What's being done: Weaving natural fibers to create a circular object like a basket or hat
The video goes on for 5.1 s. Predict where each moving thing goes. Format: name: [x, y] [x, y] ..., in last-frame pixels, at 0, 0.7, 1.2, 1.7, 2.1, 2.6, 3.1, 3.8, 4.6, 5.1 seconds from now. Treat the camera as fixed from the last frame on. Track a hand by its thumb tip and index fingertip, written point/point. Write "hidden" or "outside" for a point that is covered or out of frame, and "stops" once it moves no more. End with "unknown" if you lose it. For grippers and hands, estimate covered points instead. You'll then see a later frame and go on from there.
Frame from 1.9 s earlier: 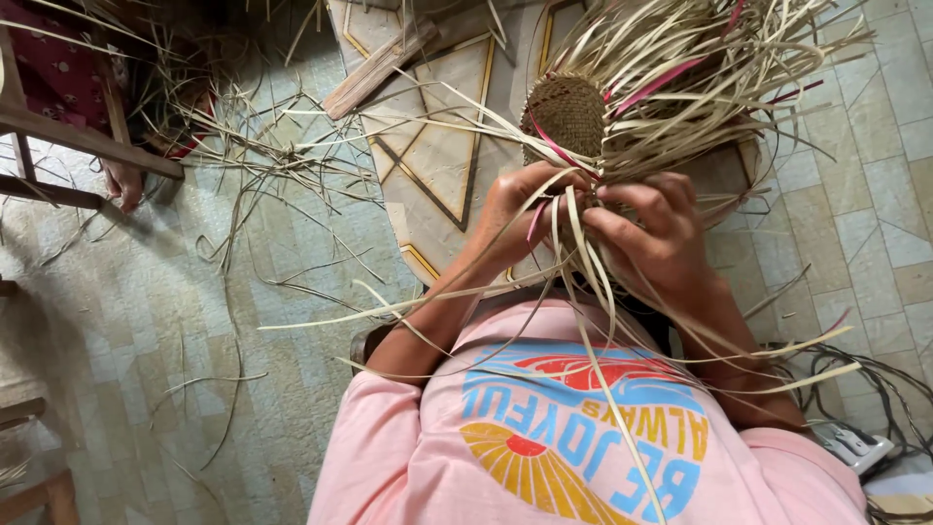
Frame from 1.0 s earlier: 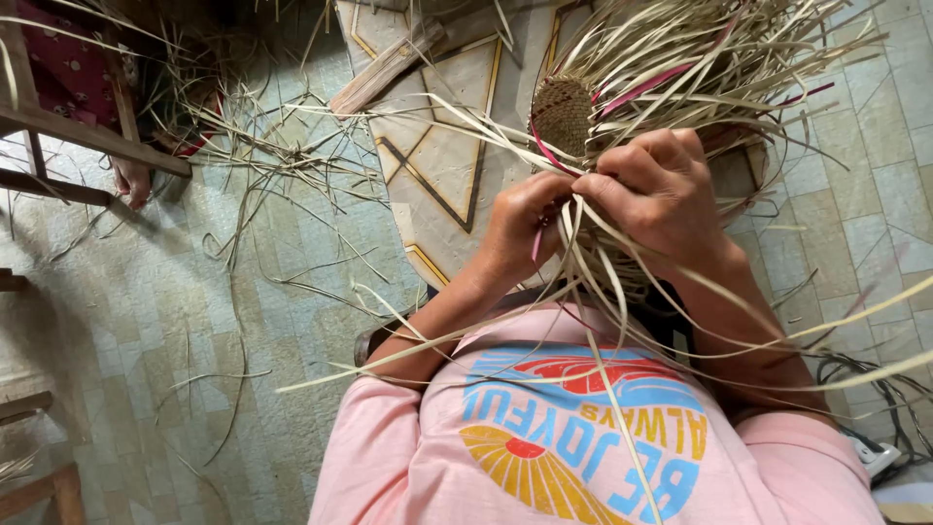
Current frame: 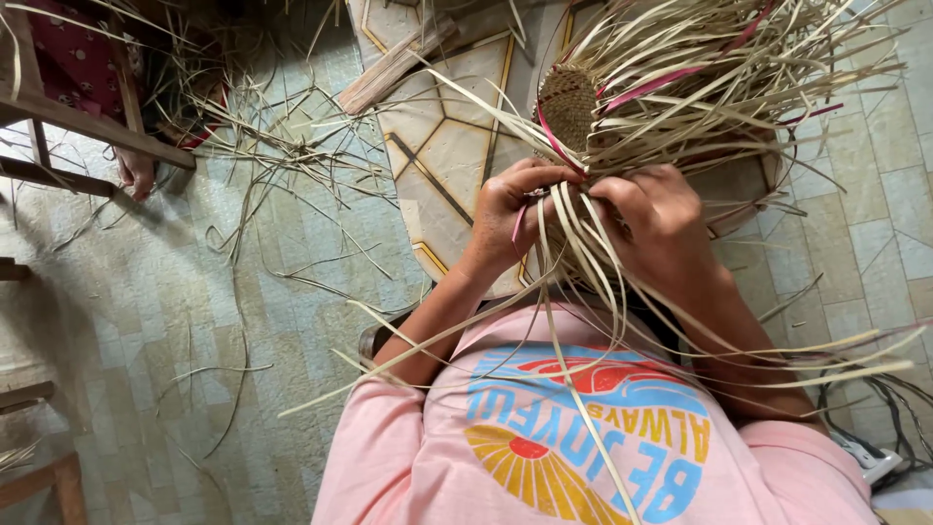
partly woven straw basket with loose tan and pink strands: [615, 117] [622, 116] [622, 114] [639, 114] [639, 115] [630, 114] [632, 101] [614, 105] [611, 85] [602, 87]
left hand: [579, 193]/[579, 177] [586, 189]/[586, 176] [575, 191]/[574, 185] [570, 194]/[573, 188] [570, 207]/[570, 196] [565, 193]/[563, 184] [578, 161]/[583, 151] [332, 38]/[355, 56] [535, 122]/[534, 122] [552, 136]/[544, 120]
right hand: [594, 203]/[588, 188] [597, 193]/[595, 194] [615, 167]/[602, 180] [564, 165]/[568, 167] [555, 155]/[561, 172] [576, 196]/[580, 194] [568, 219]/[574, 209] [716, 271]/[659, 244] [636, 175]/[632, 131] [597, 186]/[581, 138]

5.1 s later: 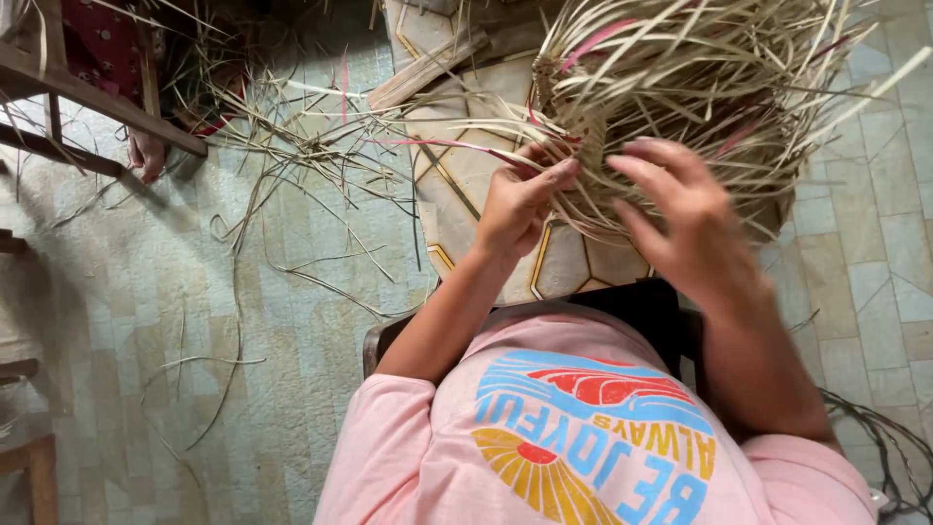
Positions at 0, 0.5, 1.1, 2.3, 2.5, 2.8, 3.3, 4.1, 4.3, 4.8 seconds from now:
partly woven straw basket with loose tan and pink strands: [634, 117] [629, 110] [633, 112] [651, 125] [651, 125] [646, 116] [646, 128] [651, 129] [653, 138] [646, 136]
left hand: [582, 158]/[574, 143] [585, 153]/[574, 148] [579, 157]/[555, 139] [523, 201]/[515, 191] [531, 231]/[523, 231] [568, 167]/[567, 154] [514, 175]/[515, 178] [583, 191]/[582, 186] [595, 195]/[598, 194] [584, 199]/[586, 191]
right hand: [622, 210]/[612, 163] [589, 151]/[572, 142] [580, 146]/[572, 137] [465, 315]/[458, 321] [522, 238]/[507, 235] [587, 165]/[585, 155] [599, 160]/[610, 156] [589, 233]/[590, 213] [607, 257]/[609, 209] [710, 206]/[717, 163]

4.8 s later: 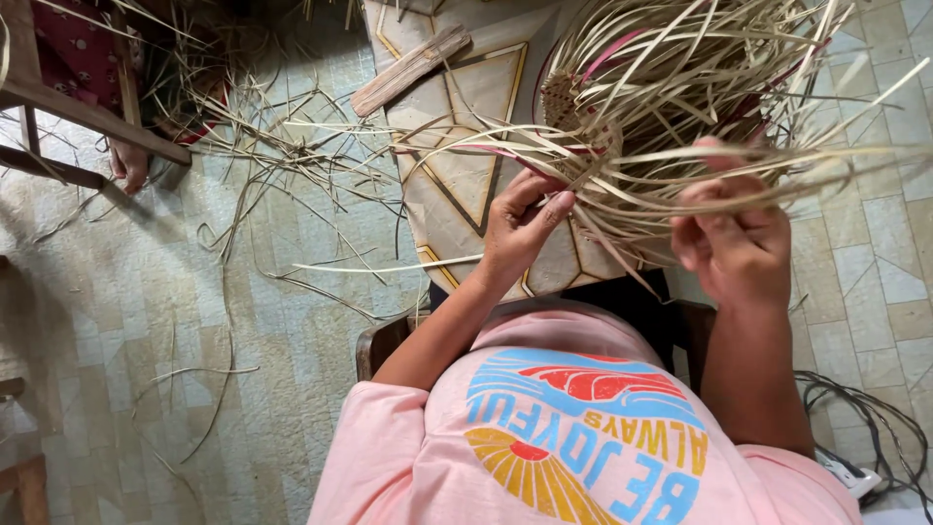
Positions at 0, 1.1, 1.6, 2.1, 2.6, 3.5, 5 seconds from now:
partly woven straw basket with loose tan and pink strands: [630, 128] [625, 107] [617, 108] [609, 106] [607, 108] [615, 118] [623, 121]
left hand: [570, 193]/[572, 185] [602, 163]/[597, 156] [595, 158]/[586, 166] [591, 172]/[587, 177] [586, 191]/[585, 187] [598, 201]/[598, 199] [605, 193]/[609, 188]
right hand: [695, 196]/[700, 153] [630, 212]/[622, 180] [636, 215]/[628, 197] [613, 182]/[596, 171] [588, 166]/[574, 166] [604, 243]/[611, 232] [619, 228]/[618, 220]

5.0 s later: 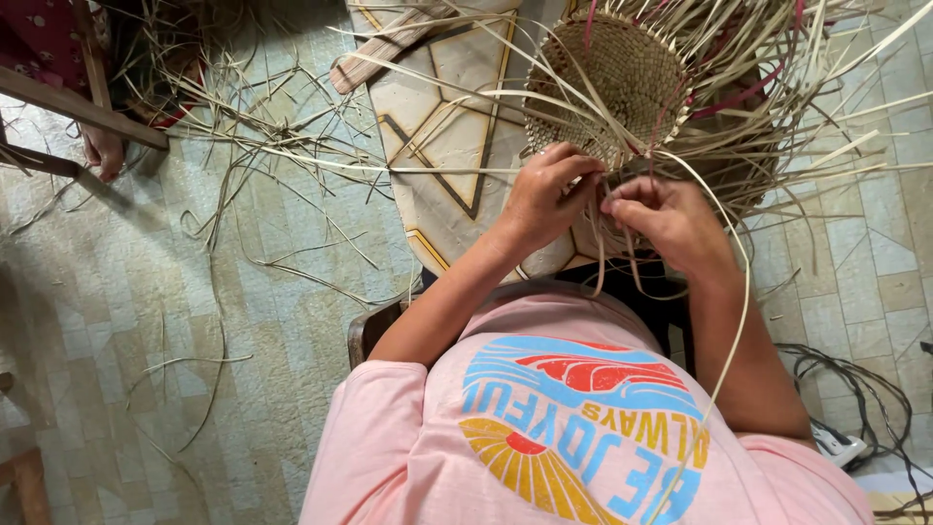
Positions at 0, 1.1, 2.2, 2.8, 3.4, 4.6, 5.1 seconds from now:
partly woven straw basket with loose tan and pink strands: [620, 95] [610, 95] [619, 92] [606, 81] [608, 89] [607, 80] [605, 88]
left hand: [601, 173]/[605, 167] [594, 177]/[587, 176] [601, 180]/[591, 176] [596, 162]/[588, 166] [602, 160]/[601, 155] [597, 157]/[594, 156] [596, 160]/[590, 150]
right hand: [615, 208]/[614, 201] [605, 177]/[612, 173] [609, 167]/[607, 157] [597, 139]/[608, 148] [662, 183]/[669, 190] [607, 142]/[611, 145] [605, 179]/[614, 180]

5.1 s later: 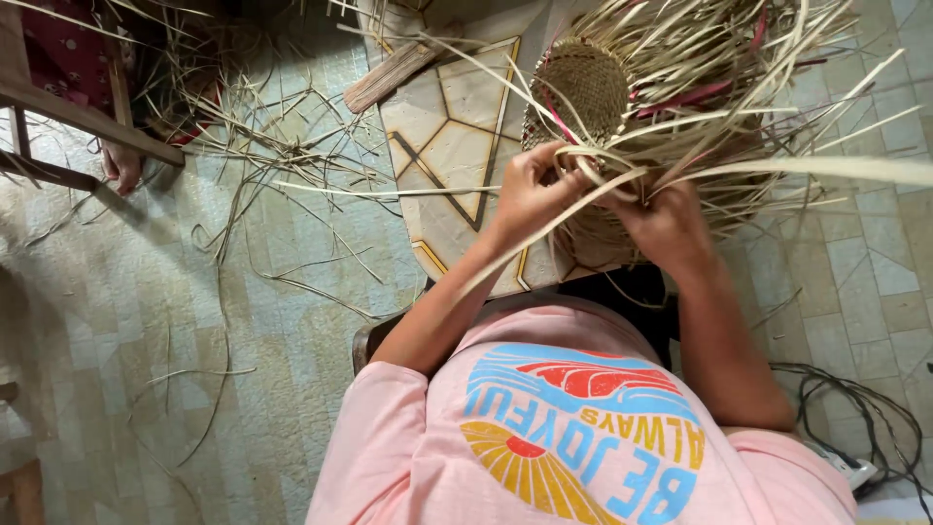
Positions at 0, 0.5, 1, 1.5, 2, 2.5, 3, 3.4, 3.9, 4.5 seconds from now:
partly woven straw basket with loose tan and pink strands: [601, 105] [601, 103] [612, 97] [605, 87] [605, 84] [604, 86] [607, 92] [611, 89] [614, 82] [623, 78]
left hand: [593, 171]/[588, 163] [592, 166]/[581, 166] [595, 152]/[588, 139] [577, 148]/[572, 135] [578, 152]/[575, 152] [565, 141]/[564, 118] [566, 148]/[570, 128] [576, 142]/[569, 134] [544, 144]/[560, 112] [568, 110]/[575, 89]
right hand: [602, 190]/[610, 190] [610, 191]/[615, 190] [628, 179]/[639, 161] [593, 147]/[600, 144] [569, 129]/[582, 123] [587, 171]/[601, 178] [605, 176]/[622, 167] [588, 150]/[594, 171] [664, 185]/[730, 78] [582, 182]/[584, 158]

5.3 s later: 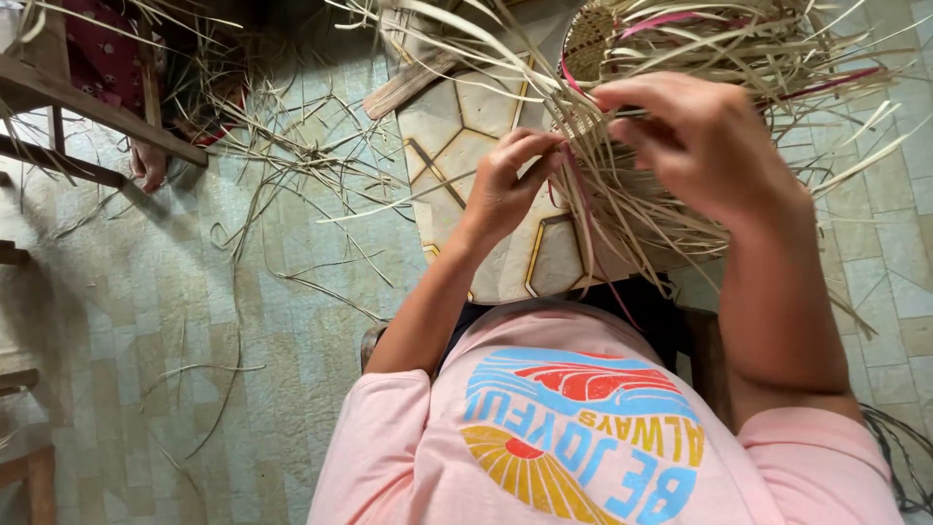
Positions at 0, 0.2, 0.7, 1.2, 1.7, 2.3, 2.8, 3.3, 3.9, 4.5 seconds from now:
partly woven straw basket with loose tan and pink strands: [634, 95] [625, 93] [623, 93] [622, 96] [625, 92] [618, 95] [624, 93] [623, 90] [613, 88] [614, 88]
left hand: [559, 156]/[565, 143] [545, 151]/[557, 142] [466, 145]/[466, 132] [578, 164]/[576, 153] [578, 162]/[571, 153] [569, 153]/[564, 152] [587, 158]/[593, 143] [601, 130]/[587, 121] [581, 133]/[575, 121] [584, 140]/[578, 128]
right hand: [614, 127]/[600, 92] [594, 127]/[562, 76] [620, 129]/[584, 81] [613, 143]/[575, 86] [564, 143]/[567, 126] [648, 158]/[656, 165] [667, 164]/[670, 154] [592, 174]/[590, 157] [587, 115]/[587, 87] [566, 122]/[576, 116]

